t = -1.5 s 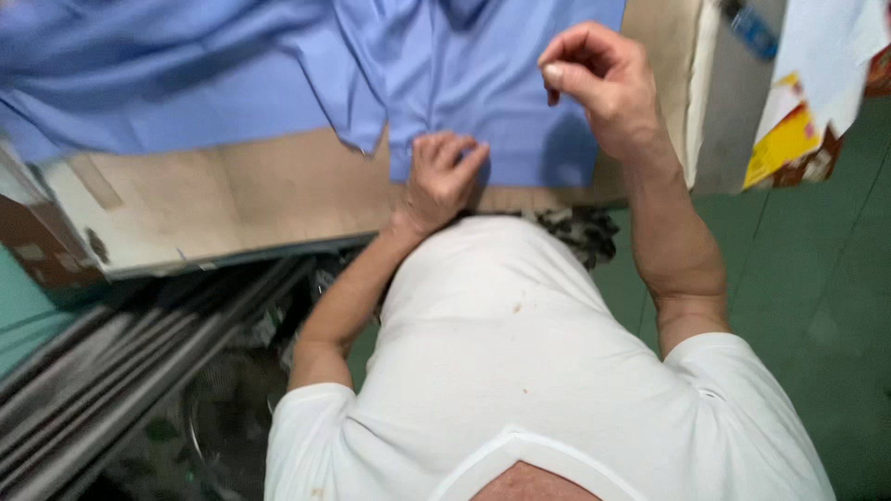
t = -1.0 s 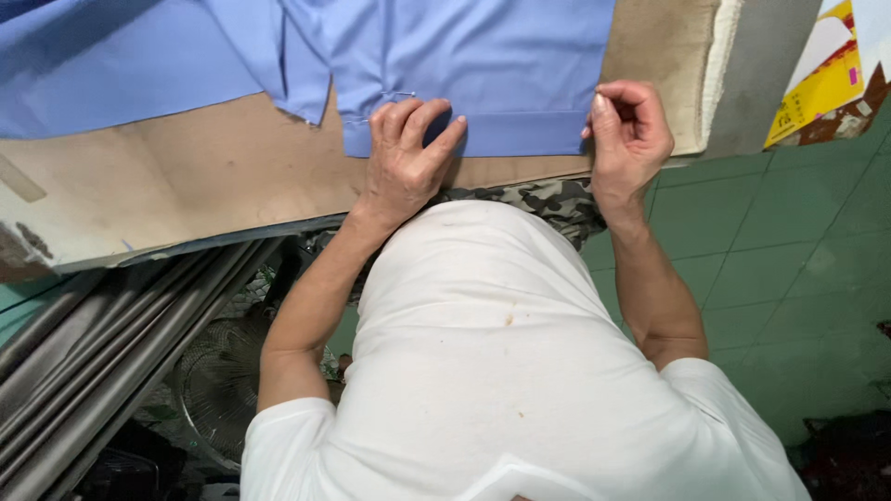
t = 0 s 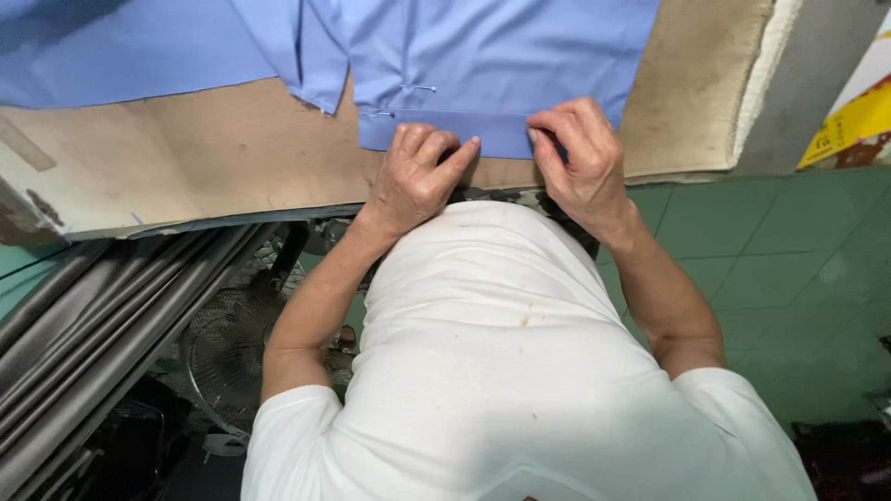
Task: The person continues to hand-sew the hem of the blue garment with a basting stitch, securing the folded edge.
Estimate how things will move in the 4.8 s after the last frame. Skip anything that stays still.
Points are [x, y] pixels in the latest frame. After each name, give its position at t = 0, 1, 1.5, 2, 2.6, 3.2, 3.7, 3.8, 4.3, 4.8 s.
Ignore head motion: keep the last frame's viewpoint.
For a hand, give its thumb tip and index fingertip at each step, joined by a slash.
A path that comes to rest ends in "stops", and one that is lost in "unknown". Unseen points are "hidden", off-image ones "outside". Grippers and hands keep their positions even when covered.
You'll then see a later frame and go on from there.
ball-head straight pin: [523, 127] [510, 125] [510, 124] [515, 125] [510, 122] [513, 125] [509, 125] stops
left hand: [471, 164]/[481, 150] [479, 143]/[495, 131] [478, 139]/[494, 132] [478, 140]/[494, 133] [482, 139]/[492, 129] stops

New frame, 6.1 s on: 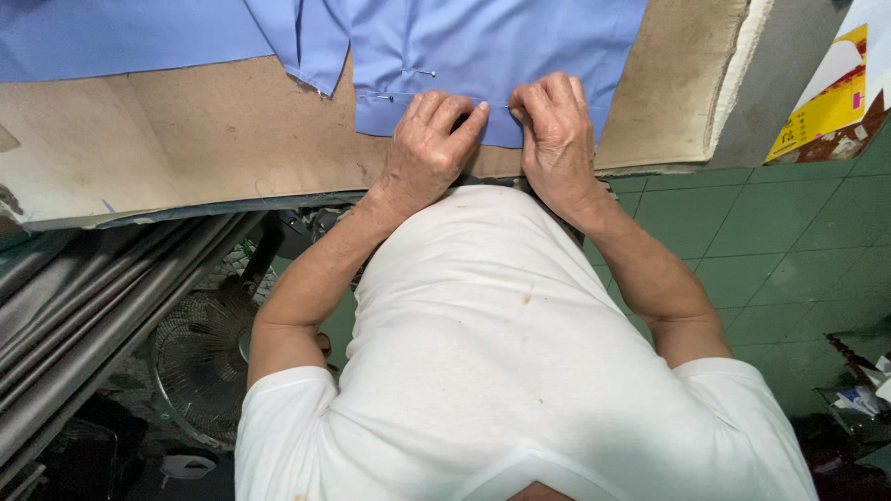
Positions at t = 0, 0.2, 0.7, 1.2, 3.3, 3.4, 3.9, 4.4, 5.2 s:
blue garment: [397, 49] [395, 44] [399, 36] outside [314, 31] [310, 32] [310, 32] [310, 32] [318, 25]
ball-head straight pin: [504, 107] [504, 107] [498, 107] [404, 81] stops
left hand: [474, 120]/[484, 111] [476, 122]/[484, 112] [479, 124]/[485, 115] [324, 68]/[324, 46] [427, 105]/[417, 89] [468, 126]/[451, 103] [476, 122]/[462, 102] [484, 134]/[479, 121] [391, 108]/[379, 89]
right hand: [527, 109]/[518, 118] [528, 111]/[517, 118] [517, 106]/[512, 113] [559, 95]/[560, 90] unknown

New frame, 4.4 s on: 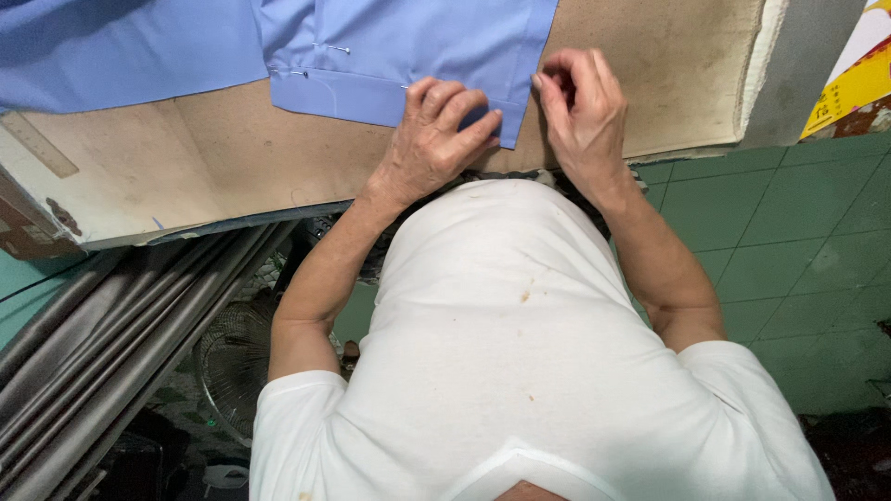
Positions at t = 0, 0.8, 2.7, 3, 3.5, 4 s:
blue garment: [334, 49] [339, 41] outside stops
left hand: [500, 131]/[495, 119] [410, 113]/[397, 96] unknown
right hand: [543, 79]/[546, 79] [516, 123]/[518, 121] [629, 11]/[633, 7] outside [640, 14]/outside outside

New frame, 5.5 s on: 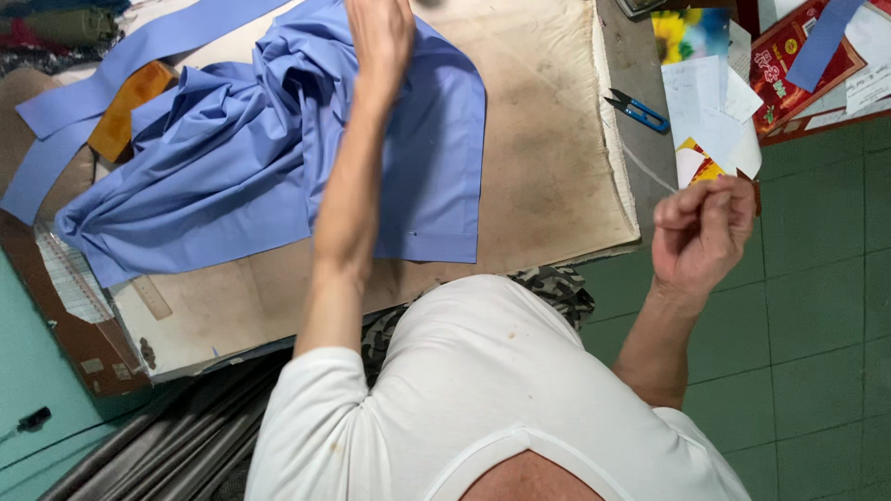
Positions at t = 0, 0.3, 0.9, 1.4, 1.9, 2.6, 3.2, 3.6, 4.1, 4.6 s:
hand sewing needle: hidden hidden hidden [500, 170] [507, 157] [513, 143] [531, 136] [513, 143] [486, 170] [486, 172]
length of white thread: [643, 167] [550, 140] [562, 195] [491, 195] [490, 180] [508, 176] [514, 169] [514, 183] [474, 186] [477, 196]
right hand: [720, 197]/[711, 195] [715, 235]/[717, 223] [814, 187]/[806, 188] [497, 197]/[497, 196] [505, 181]/[505, 182] [516, 186]/[518, 186] [527, 168]/[531, 172] [519, 175]/[515, 173] [482, 200]/[480, 202] [488, 198]/[485, 201]

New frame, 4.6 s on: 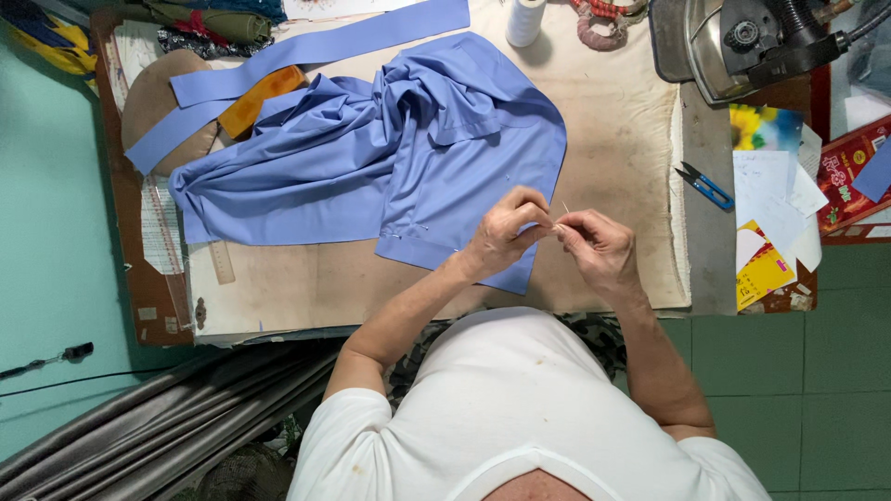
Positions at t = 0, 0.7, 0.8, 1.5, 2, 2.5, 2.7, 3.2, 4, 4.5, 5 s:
hand sewing needle: [565, 207] [568, 213] [579, 202] [812, 219] [840, 231] hidden hidden hidden [535, 262] stops
length of white thread: [553, 227] [541, 226] [545, 222] [600, 221] [599, 233] [683, 252] [673, 253] [608, 233] stops
left hand: [554, 233]/[551, 230] [519, 228]/[523, 228] [519, 228]/[521, 228] [447, 217]/[453, 216] [432, 227]/[436, 225] [508, 267]/[502, 252] [523, 286]/[522, 272] [524, 289]/[525, 273] [516, 280]/[523, 270] [517, 278]/[525, 268] [523, 283]/[527, 267]
right hand: [562, 230]/[558, 233] [565, 237]/[562, 242] [579, 227]/[571, 228] [795, 244]/[793, 235] [834, 253]/[831, 236] [852, 325]/[865, 317] [809, 318]/[794, 301] [566, 264]/[553, 252] [548, 264]/[543, 263] stops

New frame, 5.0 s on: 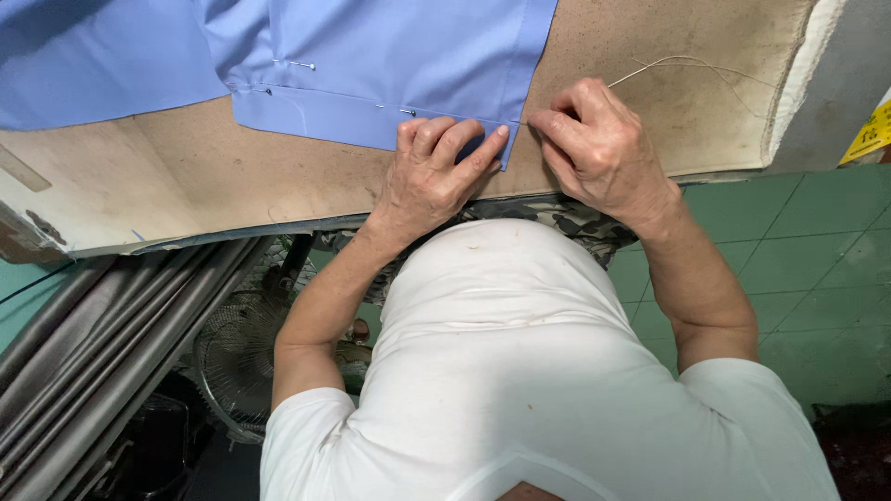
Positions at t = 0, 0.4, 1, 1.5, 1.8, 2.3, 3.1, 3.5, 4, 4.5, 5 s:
length of white thread: [675, 57] [674, 57] [674, 57] [676, 59] [678, 59] [679, 59] [688, 60] [691, 60] [686, 64] [687, 69] [686, 78]
left hand: [499, 162]/[505, 137] [499, 160]/[506, 137] [494, 149]/[504, 138] [502, 140]/[507, 141] [502, 140]/[508, 141] [511, 136]/[506, 132] [511, 137]/[508, 133] [509, 135]/[510, 134] [505, 138]/[505, 130] stops
right hand: [547, 127]/[536, 125] [548, 134]/[538, 131] [550, 149]/[544, 144] [550, 145]/[543, 146] [547, 143]/[539, 143] [549, 133]/[539, 142] [545, 126]/[533, 137] [550, 126]/[532, 137] [539, 128]/[531, 138] [540, 123]/[527, 137] [551, 133]/[544, 140]

